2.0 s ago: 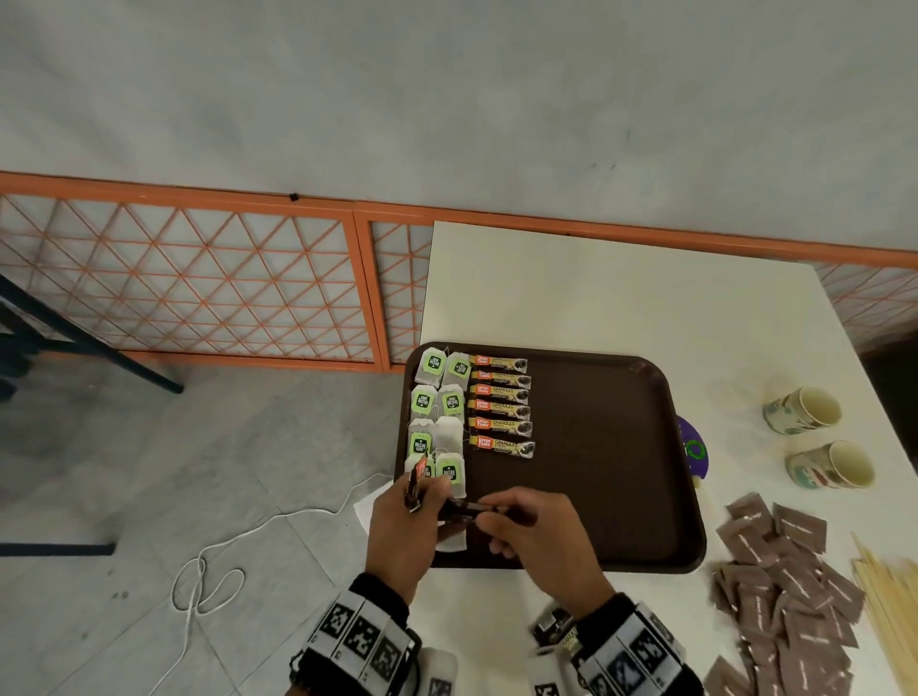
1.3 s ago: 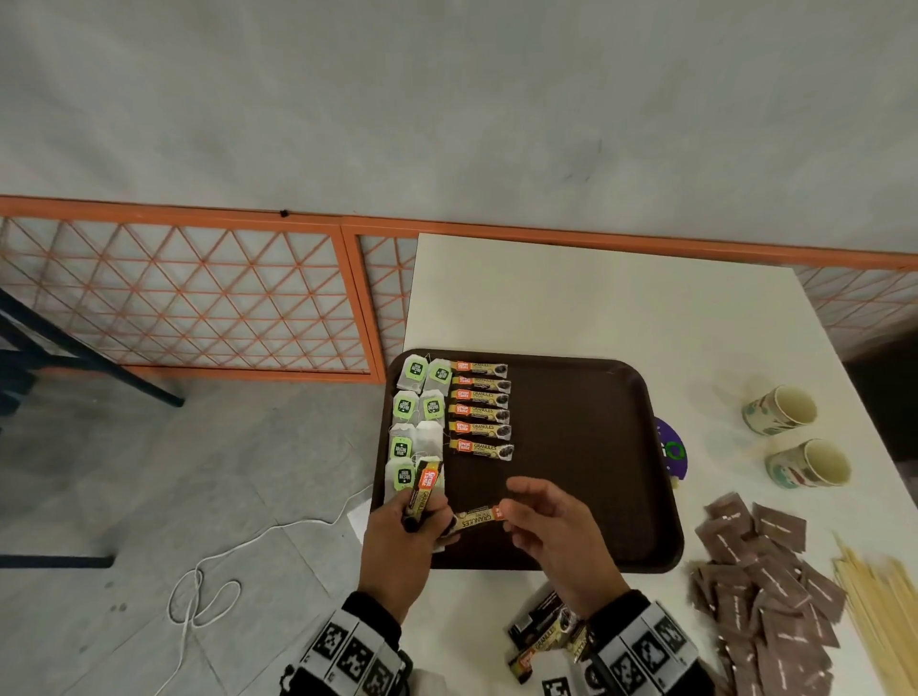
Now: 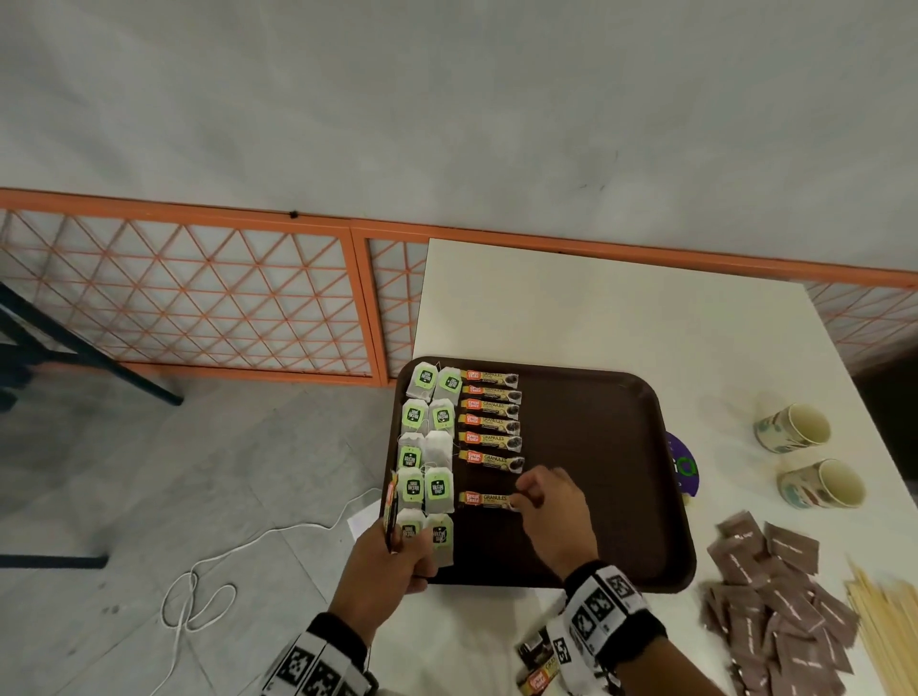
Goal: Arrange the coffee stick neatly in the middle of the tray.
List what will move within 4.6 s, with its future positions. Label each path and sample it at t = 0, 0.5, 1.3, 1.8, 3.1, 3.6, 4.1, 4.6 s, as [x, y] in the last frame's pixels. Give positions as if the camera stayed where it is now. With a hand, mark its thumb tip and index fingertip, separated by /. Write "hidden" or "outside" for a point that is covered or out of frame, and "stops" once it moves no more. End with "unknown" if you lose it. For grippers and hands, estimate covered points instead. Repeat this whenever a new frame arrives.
coffee stick: [491, 501] [484, 471] stops
coffee stick: [390, 509] [375, 516] [481, 562] [478, 534] [493, 492] stops
coffee stick: hidden hidden hidden hidden outside outside outside [562, 638]
coffee stick: hidden hidden hidden hidden [549, 676] [577, 653] [560, 638] [497, 583]
coffee stick: hidden hidden hidden hidden [551, 633] [564, 615] [556, 614] [476, 577]
left hand: [430, 530]/[433, 523] [411, 533]/[410, 539] [507, 579]/[496, 560] [464, 522]/[467, 529] [473, 617]/[467, 637] [584, 676]/[552, 610] [536, 662]/[536, 610] [499, 596]/[503, 606]
right hand: [513, 493]/[516, 486] [496, 473]/[491, 469] [485, 559]/[480, 548] [498, 540]/[498, 534] [611, 616]/[616, 609] outside/[632, 687] outside [546, 644]/[546, 663]

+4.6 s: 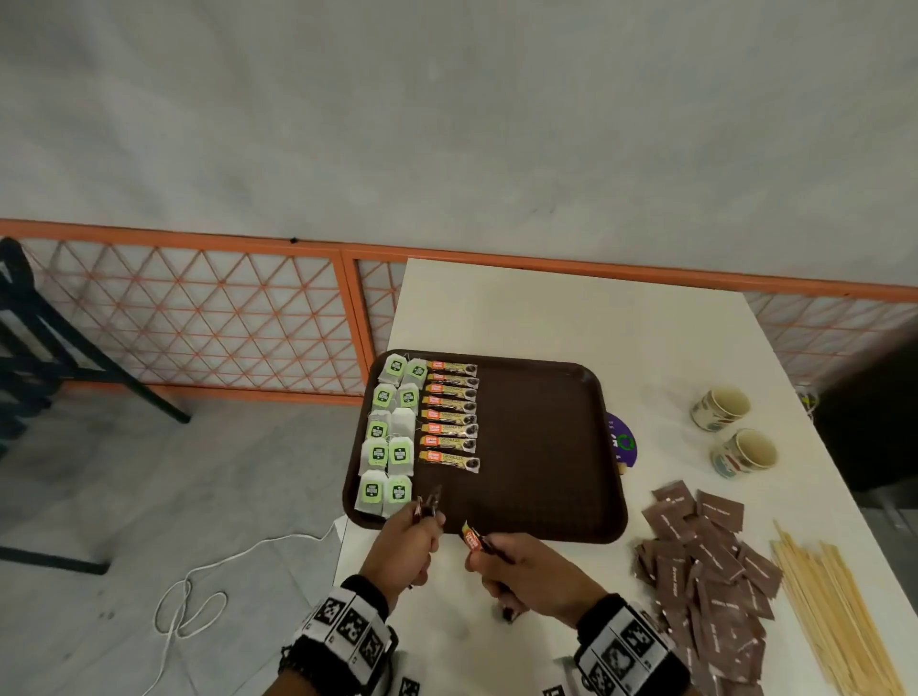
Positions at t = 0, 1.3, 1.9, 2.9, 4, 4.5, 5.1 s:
coffee stick: [482, 547] [450, 485] hidden [446, 470] stops
coffee stick: [432, 505] [341, 477] [382, 473] [458, 490] [437, 482] stops
coffee stick: [420, 511] [336, 482] [359, 502] [396, 481] [420, 477] [426, 487] [431, 512]
left hand: [438, 525]/[439, 530] [366, 471]/[370, 481] [371, 472]/[385, 479] [428, 477]/[431, 471] [392, 458]/[413, 471] [403, 494]/[414, 492] [409, 499]/[408, 502]
right hand: [470, 554]/[471, 573] [460, 487]/[459, 489] [395, 466]/[401, 473] [484, 488]/[483, 485] [439, 498]/[437, 493] [446, 494]/[450, 479] [440, 518]/[434, 519]

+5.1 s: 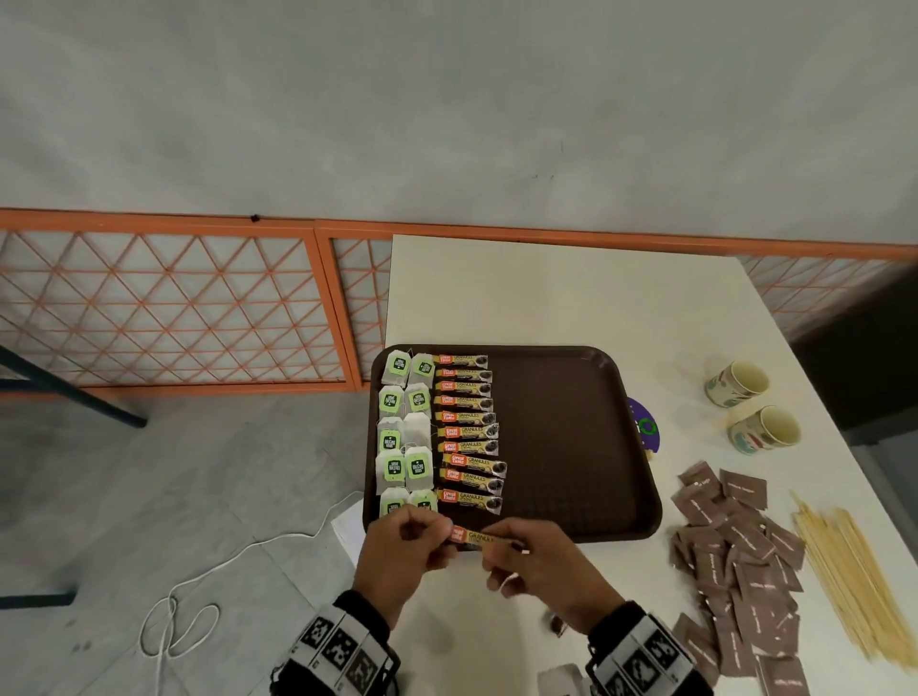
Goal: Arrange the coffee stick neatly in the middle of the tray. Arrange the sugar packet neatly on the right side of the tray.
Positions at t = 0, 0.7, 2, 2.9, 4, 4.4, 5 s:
coffee stick: [475, 538] [468, 526] [484, 505] stops
coffee stick: [556, 624] hidden [572, 612] [479, 525] stops
left hand: [447, 526]/[445, 529] [424, 537]/[417, 543] [557, 615]/[550, 598] [436, 524]/[435, 533] [676, 599]/[661, 607] [727, 573]/[726, 562] [735, 580]/[730, 560]
right hand: [486, 545]/[478, 545] [490, 517]/[505, 516] [585, 607]/[578, 595] [497, 534]/[499, 534] [787, 625]/[777, 620] [761, 596]/[738, 539] [762, 559]/[761, 537]

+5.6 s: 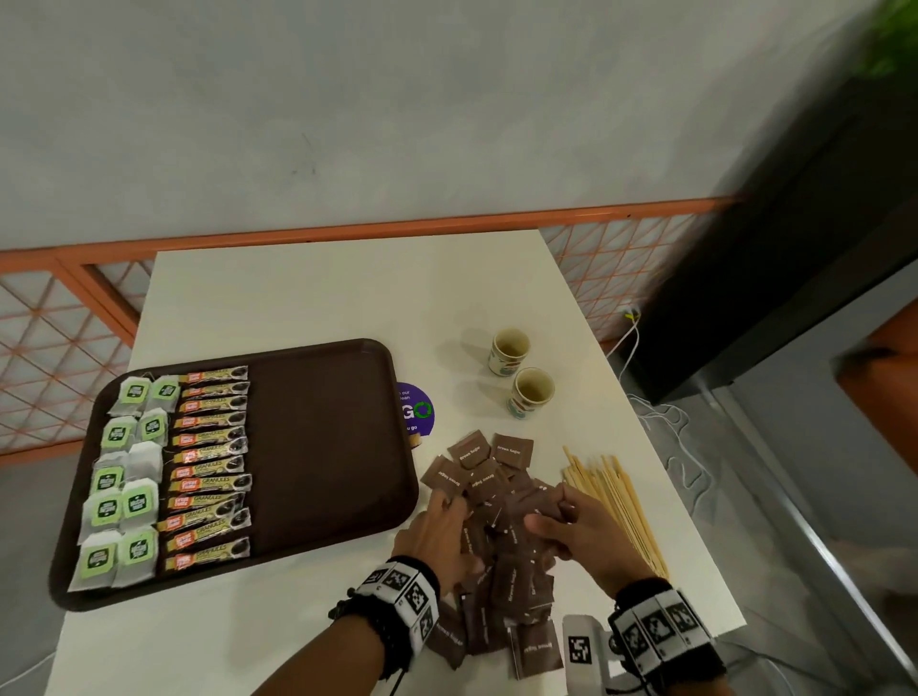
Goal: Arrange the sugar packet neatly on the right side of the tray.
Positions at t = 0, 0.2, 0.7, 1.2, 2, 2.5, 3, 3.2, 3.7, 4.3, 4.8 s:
brown sugar packet: [541, 507] [548, 506] [431, 502] [265, 479] [289, 412] [272, 381] stops
brown sugar packet: hidden hidden [412, 493] [257, 482] [163, 526] [147, 531] [160, 470] [196, 441] [295, 413] [313, 374] [318, 378]
brown sugar packet: hidden hidden [400, 487] [233, 471] [149, 518] [135, 527] [138, 464] [171, 443] [212, 441] [209, 478] [203, 426]
brown sugar packet: hidden hidden [292, 485] outside outside outside outside outside [35, 365] [77, 406] outside
left hand: [479, 563]/[467, 514] [473, 553]/[464, 518] [396, 460]/[418, 467] [241, 456]/[234, 453] [141, 497]/[134, 497] [121, 506]/[115, 506] [120, 466]/[133, 442] [161, 442]/[174, 427] [224, 433]/[226, 428] [201, 461]/[208, 447] [202, 409]/[223, 409]
right hand: [527, 525]/[535, 517] [539, 523]/[533, 507] [421, 517]/[435, 489] [261, 448]/[265, 450] [303, 399]/[315, 407] [260, 392]/[263, 380] [216, 385]/[226, 383] [172, 443]/[182, 444] [288, 402]/[294, 404] [309, 383]/[310, 371] [204, 413]/[213, 411]

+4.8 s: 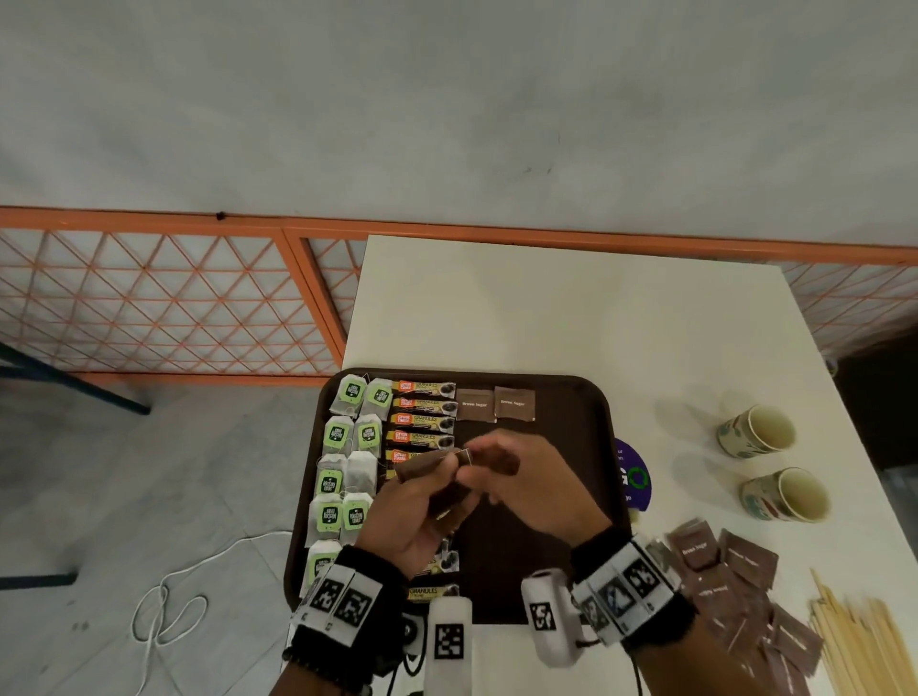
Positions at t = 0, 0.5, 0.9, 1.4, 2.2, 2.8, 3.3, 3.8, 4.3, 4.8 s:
dark brown tray: [459, 494] [459, 494] [459, 494] [459, 494] [459, 494] [460, 493] [458, 550] [453, 616] [471, 618] [471, 618]
brown sugar packet: [435, 462] [484, 477] [482, 434] [486, 537] stops
brown sugar packet: [419, 466] [438, 473] [398, 504] [461, 475] [516, 434] [533, 537] stops
left hand: [454, 458]/[465, 455] [463, 467]/[470, 465] [390, 481]/[409, 482] [447, 456]/[455, 459] [424, 456]/[420, 485] [309, 539]/[297, 545] [299, 585]/[292, 586] [295, 682]/[283, 675] [321, 647]/[310, 635] [647, 659]/[642, 651]
right hand: [461, 468]/[463, 461] [497, 466]/[495, 472] [489, 433]/[491, 437] [478, 435]/[477, 462] [524, 434]/[534, 440] [607, 532]/[619, 521] [636, 618]/[636, 607] [657, 689]/[656, 683] [704, 597]/[728, 564] [747, 565]/[754, 540]

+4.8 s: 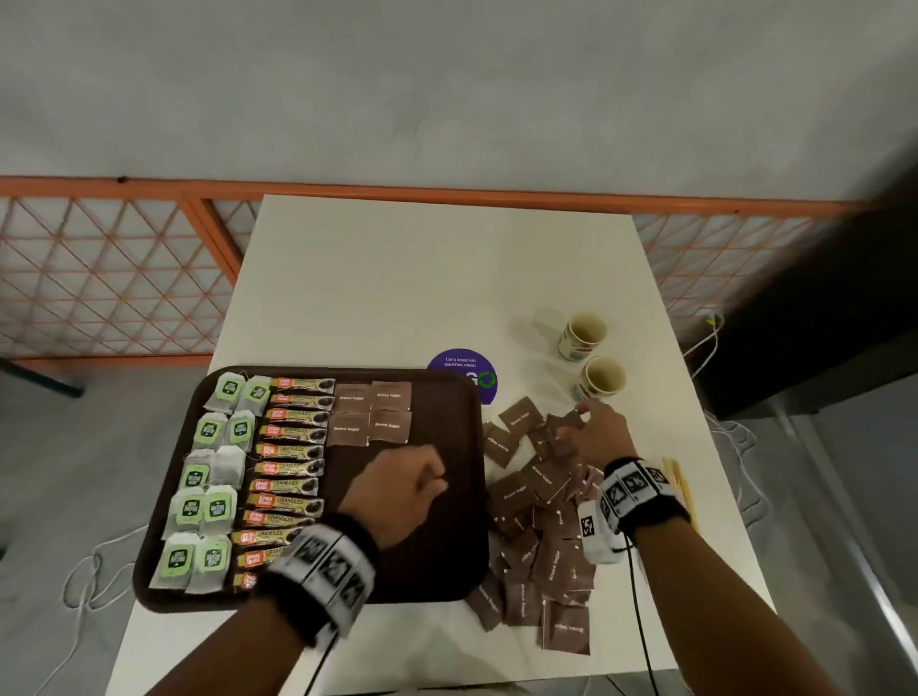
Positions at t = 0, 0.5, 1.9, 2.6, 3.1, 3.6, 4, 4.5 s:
brown sugar packet: hidden [580, 420] [547, 444] [346, 481] [354, 467] [344, 465] [344, 464] hidden
bunch of brown sugar packets: hidden [524, 410] [515, 417] [304, 483] [234, 478] [251, 473] [236, 482] [277, 471]
left hand: [443, 481]/[440, 477] [506, 432]/[513, 413] [514, 430]/[529, 403] [325, 479]/[330, 482] [231, 452]/[258, 450] [251, 461]/[275, 451] [237, 468]/[258, 455] [288, 480]/[301, 474]
right hand: [561, 433]/[573, 418] [569, 426]/[580, 427] [527, 461]/[528, 454] [331, 495]/[342, 493] [361, 467]/[371, 471] [361, 454]/[377, 454] [342, 464]/[359, 479] [295, 484]/[304, 459]

